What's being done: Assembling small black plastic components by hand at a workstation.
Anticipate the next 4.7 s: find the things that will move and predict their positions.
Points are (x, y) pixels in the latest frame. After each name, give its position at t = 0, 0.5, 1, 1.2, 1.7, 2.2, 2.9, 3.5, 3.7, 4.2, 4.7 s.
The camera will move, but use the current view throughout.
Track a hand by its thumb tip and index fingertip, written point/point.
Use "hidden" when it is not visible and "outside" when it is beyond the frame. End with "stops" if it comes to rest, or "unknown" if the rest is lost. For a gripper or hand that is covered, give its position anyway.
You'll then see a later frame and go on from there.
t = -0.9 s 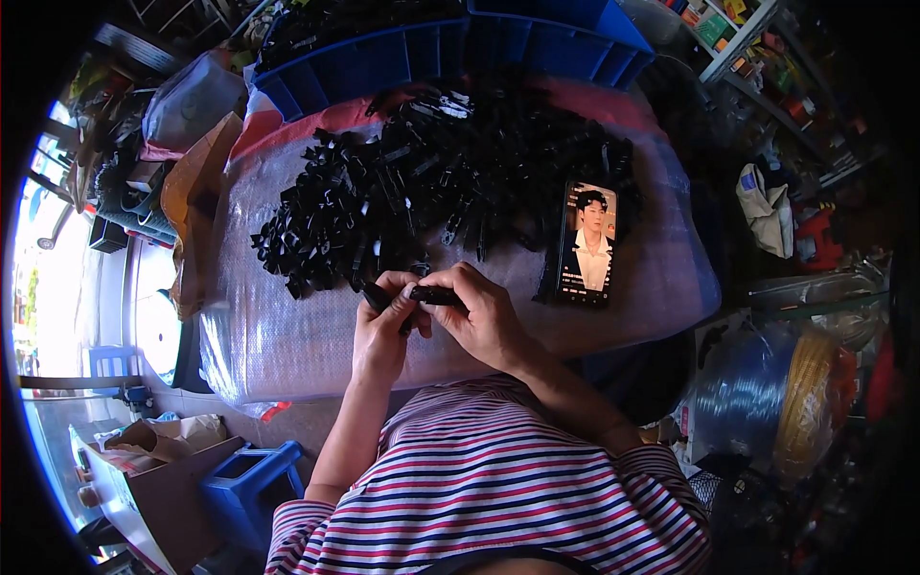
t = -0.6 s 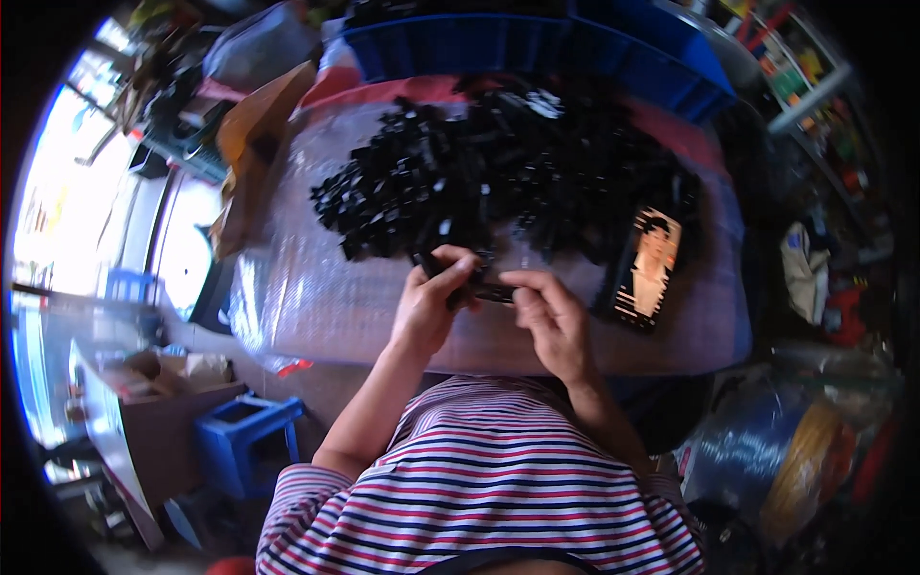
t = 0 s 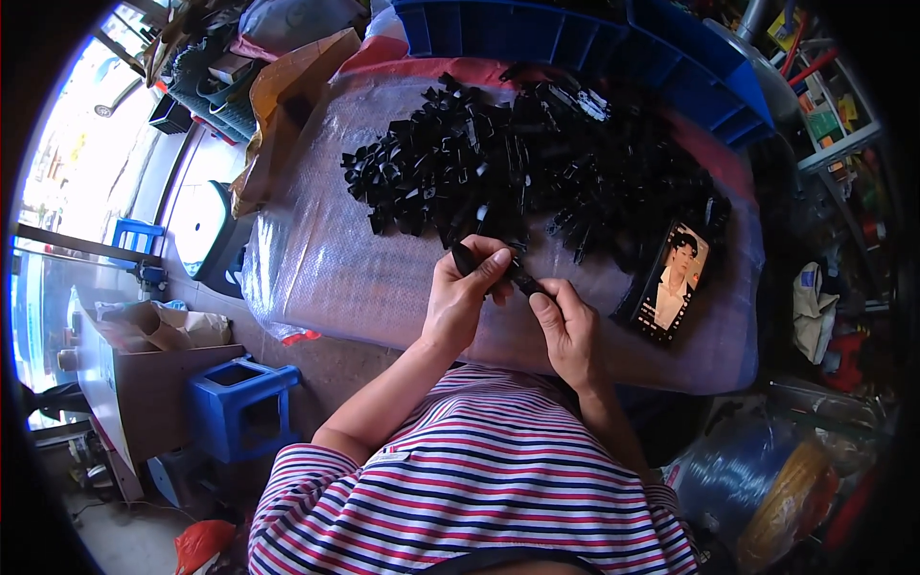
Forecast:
bunch of black plastic clips: (467, 262) (460, 273) (482, 292) (457, 271) (478, 267) (480, 275) (439, 274) (482, 288) (416, 247) hidden hidden
long black plastic piece: (526, 283) (505, 284) hidden hidden hidden hidden hidden hidden hidden hidden hidden
long black plastic piece: hidden hidden hidden (560, 247) (547, 299) (550, 302) (508, 283) hidden hidden hidden hidden
long black plastic piece: hidden hidden hidden hidden (608, 279) (608, 279) (608, 279) (603, 280) (602, 280) (549, 283) (538, 297)
bunch of black plastic clips: hidden hidden hidden hidden hidden hidden hidden hidden hidden (499, 259) (484, 270)
left hand: (505, 253)/(507, 255) (483, 260)/(499, 256) (481, 278)/(482, 272) (483, 269)/(484, 264) (512, 264)/(519, 256) (522, 284)/(526, 272) (477, 276)/(487, 250) (479, 290)/(497, 269) (438, 268)/(446, 239) (511, 263)/(497, 248) (492, 280)/(493, 260)
right hand: (537, 296)/(537, 289) (522, 278)/(524, 276) (567, 240)/(566, 231) (553, 257)/(562, 242) (542, 313)/(547, 284) (545, 304)/(552, 301) (496, 285)/(510, 279) (577, 298)/(575, 270) (617, 289)/(610, 270) (549, 298)/(559, 283) (526, 305)/(539, 289)

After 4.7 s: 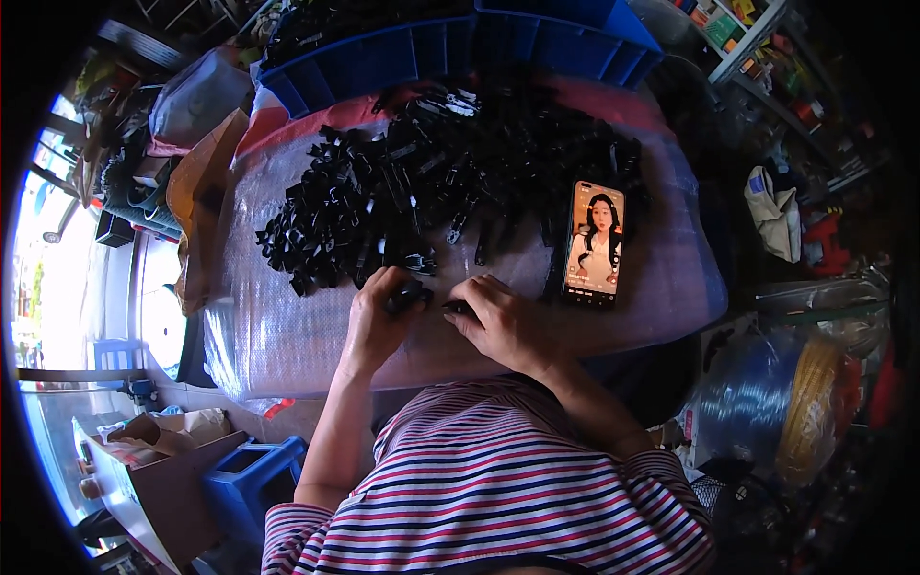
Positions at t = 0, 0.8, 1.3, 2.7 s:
bunch of black plastic clips: (405, 298) (376, 298) (370, 286) (393, 286)
left hand: (416, 304)/(409, 285) (422, 302)/(401, 290) (407, 288)/(400, 278) (416, 272)/(421, 269)
right hand: (452, 317)/(457, 299) (443, 307)/(443, 284) (424, 309)/(430, 282) (471, 305)/(471, 295)

